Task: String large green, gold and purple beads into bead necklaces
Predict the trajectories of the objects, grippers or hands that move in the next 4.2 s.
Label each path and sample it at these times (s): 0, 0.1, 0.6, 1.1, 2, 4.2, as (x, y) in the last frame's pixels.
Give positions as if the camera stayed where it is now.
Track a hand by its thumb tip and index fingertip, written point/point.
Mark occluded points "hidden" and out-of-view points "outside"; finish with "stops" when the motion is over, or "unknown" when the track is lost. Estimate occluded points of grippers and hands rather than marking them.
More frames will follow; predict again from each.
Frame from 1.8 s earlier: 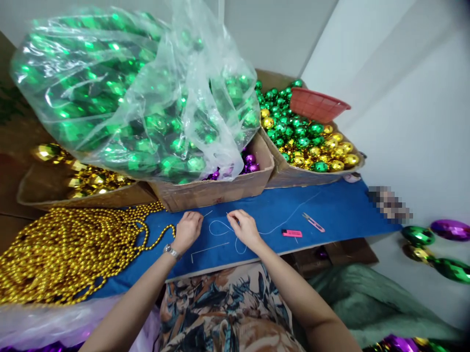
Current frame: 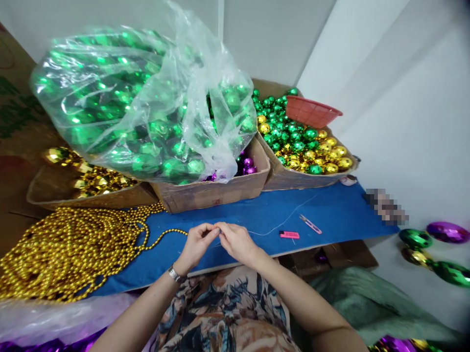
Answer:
long strand of small gold beads: (79, 249) (78, 250) (77, 251) (80, 250) (75, 253) (100, 243)
white thread with needle: (257, 233) (257, 233) (258, 234) (257, 233) (240, 232) hidden
left hand: (220, 230)/(219, 233) (220, 229)/(218, 234) (222, 235)/(219, 241) (218, 233)/(221, 234) (213, 231)/(215, 230) (72, 245)/(45, 236)
right hand: (222, 233)/(213, 228) (221, 234)/(217, 229) (224, 229)/(217, 226) (222, 231)/(219, 229) (245, 208)/(245, 208) unknown

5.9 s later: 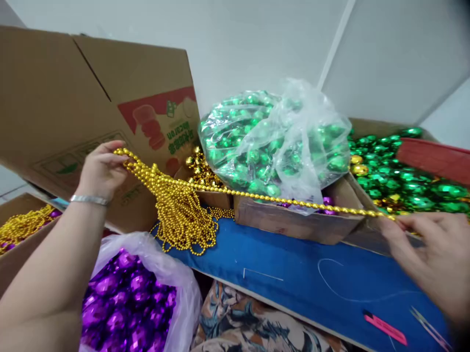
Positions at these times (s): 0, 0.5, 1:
long strand of small gold beads: (180, 207) (189, 228) (192, 232)
left hand: (130, 163)/(125, 149) (166, 218)/(166, 215) (191, 223)/(188, 209)

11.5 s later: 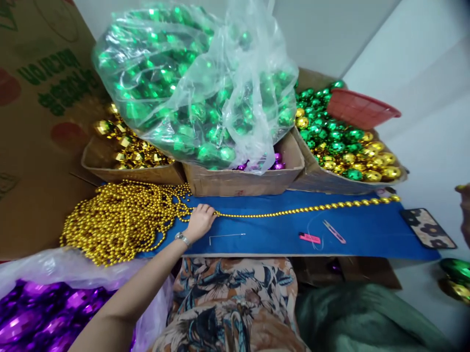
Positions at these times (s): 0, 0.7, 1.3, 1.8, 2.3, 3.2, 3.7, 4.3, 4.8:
white thread with needle: hidden hidden hidden (302, 236) (283, 220) (287, 222) (290, 222) (291, 224) (294, 225)
left hand: (216, 213)/(215, 216) (211, 240)/(208, 233) (196, 235)/(206, 229) (201, 226)/(201, 220) (196, 226)/(198, 221) (206, 238)/(206, 232) (196, 235)/(206, 222) (199, 238)/(205, 221) (114, 223)/(118, 227)

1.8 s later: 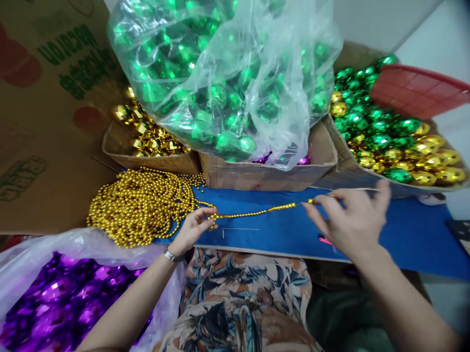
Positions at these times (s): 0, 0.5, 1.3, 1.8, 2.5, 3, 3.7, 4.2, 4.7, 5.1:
long strand of small gold beads: (144, 203) (144, 203) (145, 206) (144, 206) (147, 205) (151, 207) (153, 216) hidden (127, 232) (166, 235)
white thread with needle: (334, 244) (309, 223) (314, 225) (316, 226) (318, 228) (322, 230) (348, 230) outside (379, 260) (390, 258)
left hand: (216, 220)/(216, 213) (212, 220)/(213, 214) (221, 233)/(221, 226) (211, 229)/(222, 216) (215, 233)/(221, 215) (133, 211)/(136, 215) (148, 183)/(146, 173) (319, 214)/(319, 189) (306, 222)/(301, 215) (240, 190)/(236, 188)
right hand: (308, 204)/(319, 202) (238, 216)/(239, 211) (225, 216)/(231, 212) (225, 217)/(230, 214) (227, 215)/(233, 212) (247, 202)/(255, 202) (268, 200)/(266, 194) (469, 164)/(387, 139) (326, 199)/(321, 198) (415, 180)/(428, 182)

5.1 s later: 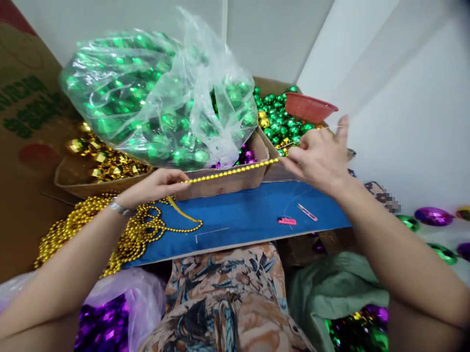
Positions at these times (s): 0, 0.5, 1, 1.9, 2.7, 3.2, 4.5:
long strand of small gold beads: (128, 227) (181, 231) (197, 247) (197, 245) (124, 225) (118, 226) (145, 220)
white thread with needle: (292, 207) (283, 206) stops
right hand: (285, 156)/(298, 156) (302, 206)/(313, 211) (295, 225)/(304, 227) (295, 222)/(302, 225) (296, 226)/(303, 229) (295, 226)/(304, 230) (294, 195)/(298, 197)

